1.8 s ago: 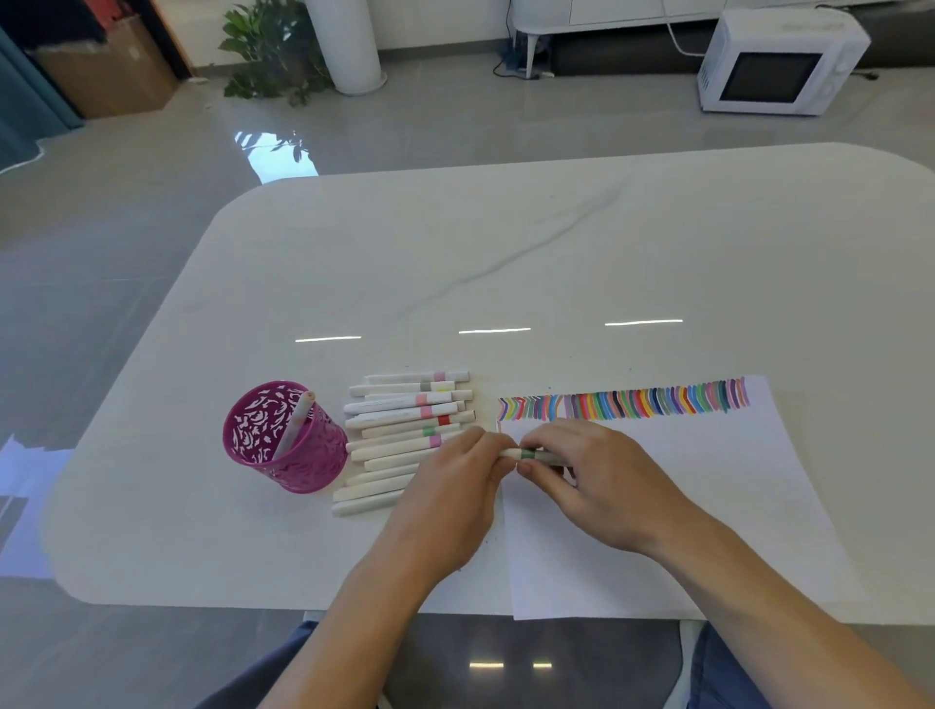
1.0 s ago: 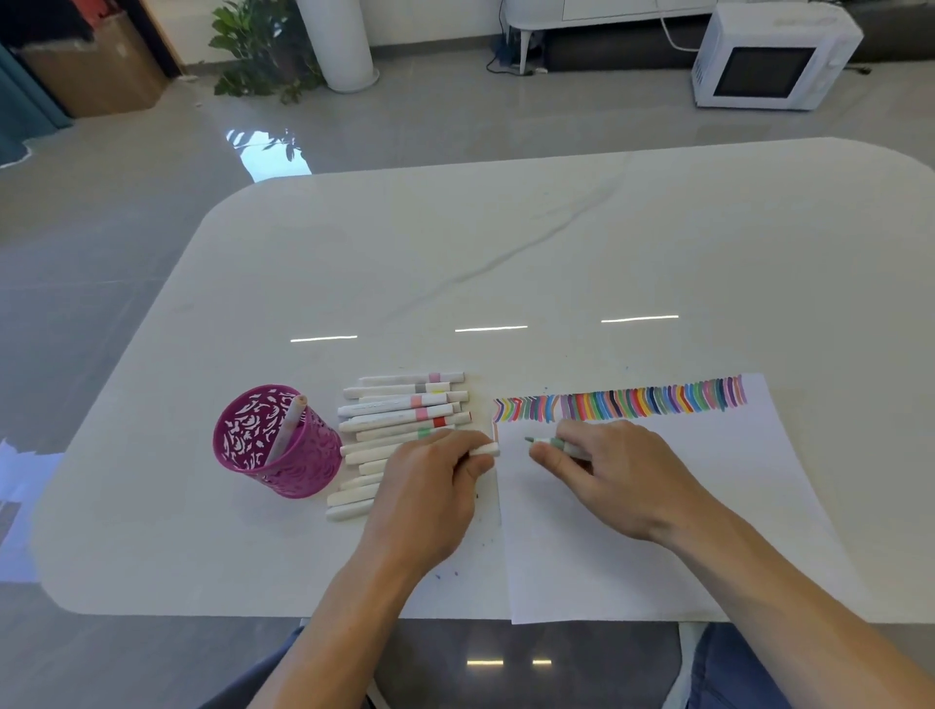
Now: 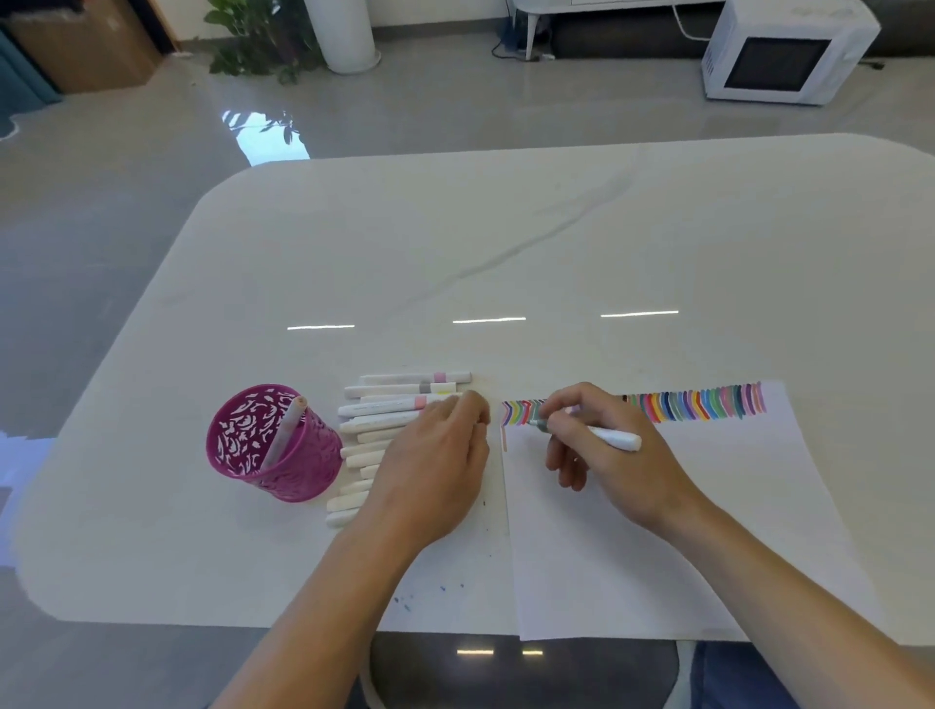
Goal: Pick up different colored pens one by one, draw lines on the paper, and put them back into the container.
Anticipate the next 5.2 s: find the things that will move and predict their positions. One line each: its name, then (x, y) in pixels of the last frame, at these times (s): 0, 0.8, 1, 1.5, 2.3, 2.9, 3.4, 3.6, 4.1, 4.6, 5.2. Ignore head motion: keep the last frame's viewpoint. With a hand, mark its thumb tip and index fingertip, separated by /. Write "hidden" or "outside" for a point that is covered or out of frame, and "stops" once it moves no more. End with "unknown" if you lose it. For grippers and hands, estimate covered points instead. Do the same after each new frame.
white marker with green band: (592, 434) (568, 441) (566, 440) (562, 441) (568, 445) (596, 415) (597, 431) (599, 438) (587, 426) (573, 412) (375, 382)
left hand: (477, 424)/(484, 426) (507, 459)/(497, 411) (506, 460)/(496, 410) (505, 461)/(493, 409) (508, 459)/(494, 407) (516, 463)/(497, 406) (474, 417)/(491, 403) (478, 419)/(490, 418) (504, 425)/(522, 414) (505, 429)/(514, 415) (353, 371)/(345, 348)
right hand: (552, 417)/(546, 423) (537, 435)/(546, 434) (535, 433)/(548, 434) (536, 437)/(546, 440) (538, 447)/(555, 451) (557, 409)/(570, 414) (563, 423)/(571, 421) (561, 425)/(570, 426) (559, 419)/(562, 425) (559, 407)/(542, 410) (546, 437)/(543, 428)

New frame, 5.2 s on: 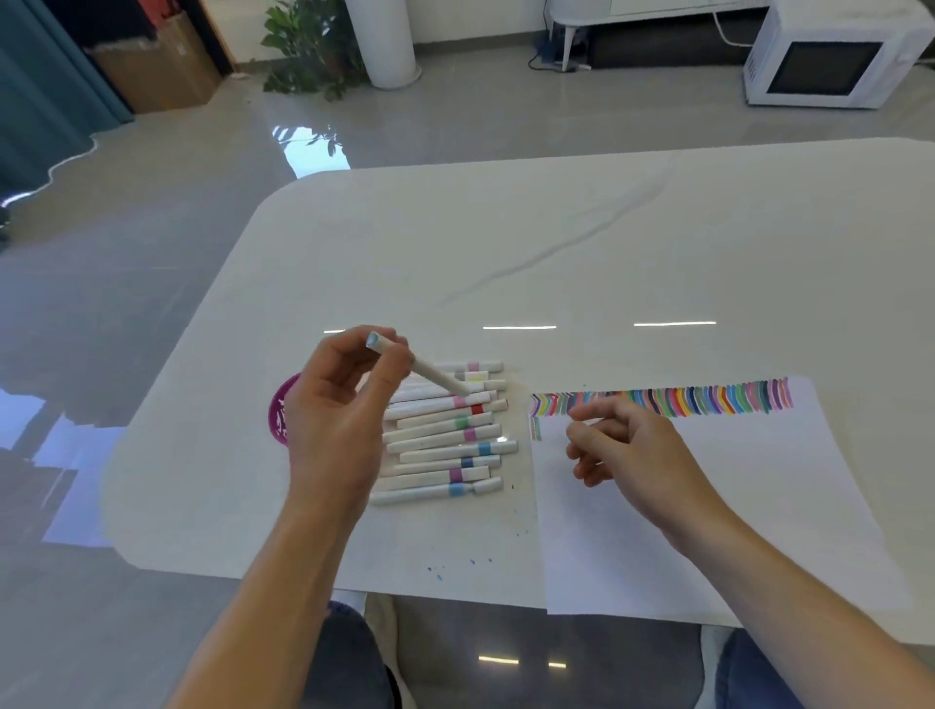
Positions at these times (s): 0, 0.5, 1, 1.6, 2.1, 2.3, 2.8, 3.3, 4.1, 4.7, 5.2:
white marker with green band: (416, 365) (325, 372) (332, 387) (340, 404) stops
white marker with light blue band: (435, 491) (435, 491) (435, 491) (463, 490) (456, 484) (475, 486) (487, 485) (529, 443) (597, 438) (601, 436) (587, 430)
left hand: (399, 351)/(392, 333) (332, 365)/(325, 327) (377, 390)/(368, 359) (459, 485)/(468, 475) (491, 480)/(494, 459) (482, 483)/(486, 466) (495, 479)/(499, 470) (533, 444)/(550, 378) (551, 441)/(561, 437) (528, 442)/(529, 443) (535, 459)/(535, 446)
right hand: (572, 425)/(570, 417) (558, 441)/(557, 428) (551, 450)/(548, 443) (508, 485)/(507, 479) (497, 490)/(502, 486) (499, 487)/(503, 482) (506, 475)/(503, 464) (532, 425)/(540, 412) (572, 451)/(578, 449) (575, 441)/(586, 454) (597, 423)/(559, 408)

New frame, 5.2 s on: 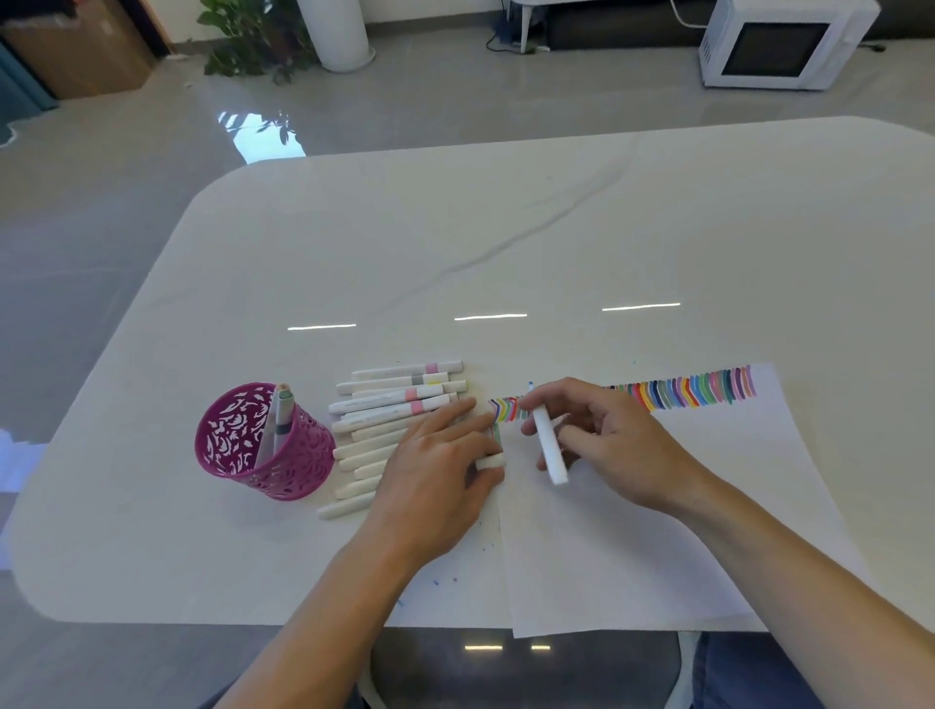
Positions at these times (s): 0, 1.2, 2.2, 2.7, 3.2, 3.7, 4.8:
white marker with light blue band: (548, 443) (562, 428) (556, 431) (555, 430) (559, 433) (561, 435) (555, 384)
left hand: (500, 467)/(500, 452) (500, 471)/(496, 461) (499, 471)/(493, 459) (497, 467)/(490, 460) (501, 463)/(491, 459) (500, 463)/(491, 456) (488, 412)/(509, 407)
right hand: (563, 425)/(522, 413) (528, 418)/(547, 419) (522, 422)/(548, 425) (521, 420)/(545, 424) (523, 427)/(549, 429) (525, 436)/(553, 433) (544, 378)/(545, 388)

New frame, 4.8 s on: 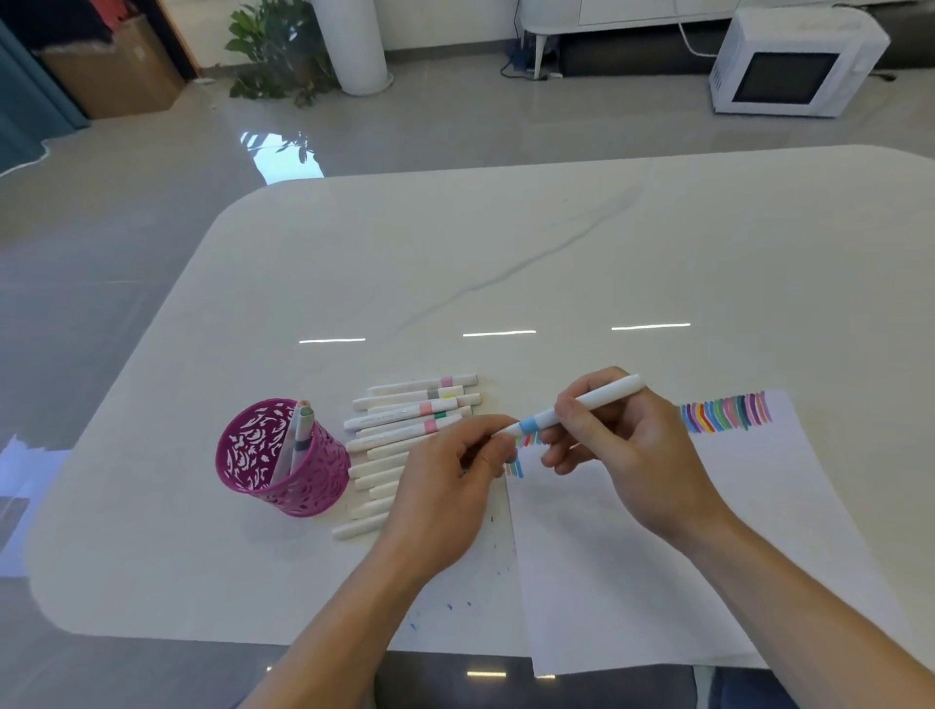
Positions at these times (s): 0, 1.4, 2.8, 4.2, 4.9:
white marker with light blue band: (574, 406) (348, 410) (286, 406) (289, 416) (289, 416)
white marker with purple band: (365, 525) (365, 525) (365, 525) (454, 488) (584, 473)
white paper with colored stripes: (684, 531) (684, 531) (686, 527) (670, 535) (664, 537)
left hand: (506, 433)/(527, 429) (335, 382)/(339, 357) (319, 419)/(309, 403) (484, 449)/(494, 407) (534, 448)/(533, 440)
right hand: (564, 401)/(564, 410) (561, 427)/(561, 425) (558, 458)/(559, 456) (578, 495)/(579, 467) (542, 471)/(541, 463)

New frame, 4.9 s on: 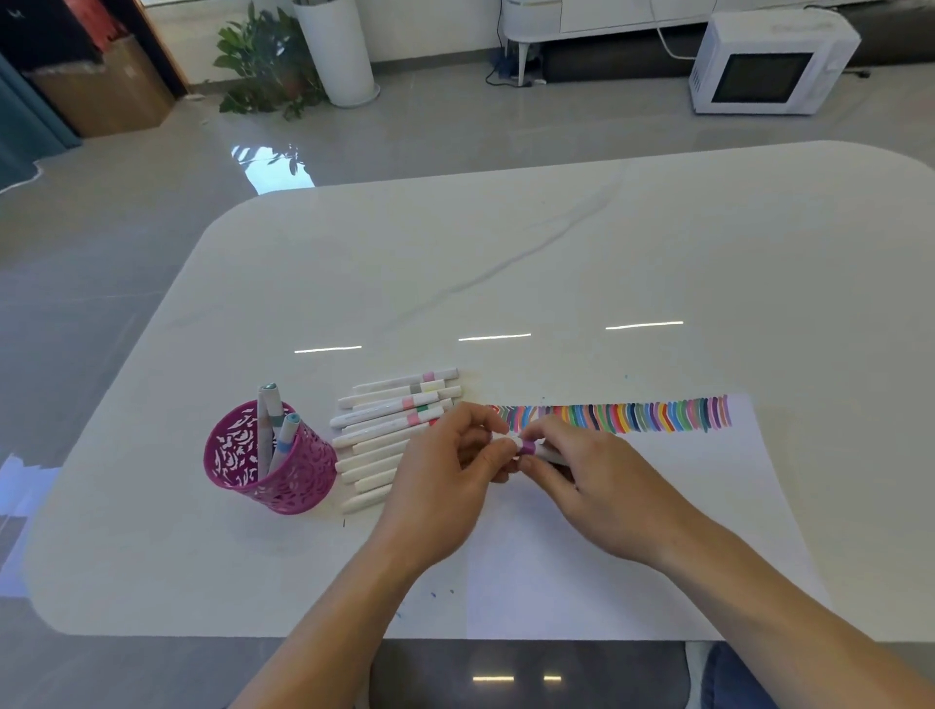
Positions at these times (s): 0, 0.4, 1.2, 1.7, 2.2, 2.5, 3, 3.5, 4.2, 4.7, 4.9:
white marker with purple band: (544, 453) (533, 472) (557, 453) (555, 420) (560, 429) (563, 444) (557, 448) (551, 453) (557, 455) stops
white paper with colored stripes: (634, 519) (634, 519) (634, 519) (656, 512) stops
left hand: (508, 437)/(506, 430) (505, 477)/(526, 453) (481, 455)/(496, 448) (526, 499)/(539, 481) (495, 493)/(506, 475) (494, 495)/(505, 479) (500, 498)/(519, 487) (504, 495)/(519, 480) stops
right hand: (517, 460)/(517, 452) (513, 471)/(521, 474) (517, 456)/(558, 471) (549, 424)/(520, 388) (521, 421)/(526, 426) (529, 435)/(531, 430) (525, 445)/(542, 444) (521, 448)/(541, 451) (522, 453)/(551, 456) stops

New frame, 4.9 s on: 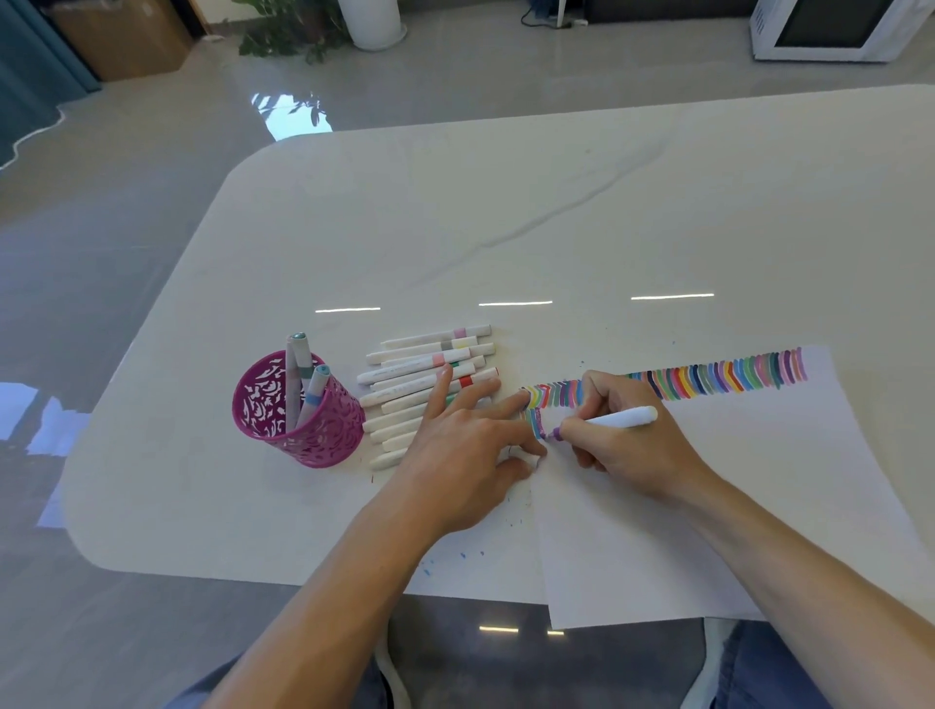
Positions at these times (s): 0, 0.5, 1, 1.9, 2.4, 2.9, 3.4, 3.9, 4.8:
white marker with purple band: (603, 424) (631, 357) (613, 373) (600, 380) (599, 385) (595, 385) (514, 353) (292, 353) (286, 373)
left hand: (539, 455)/(550, 442) (525, 412)/(533, 388) (518, 404)/(536, 409) (527, 404)/(538, 425) (523, 404)/(532, 415) (521, 405)/(527, 424) (480, 373)/(482, 363) (264, 319)/(256, 280) (293, 370)/(292, 357)
right hand: (559, 425)/(595, 427) (598, 355)/(599, 356) (599, 365)/(592, 378) (583, 373)/(577, 386) (580, 382)/(569, 390) (577, 382)/(567, 389) (602, 356)/(599, 362) (596, 387)/(588, 382) (589, 389)/(578, 384)

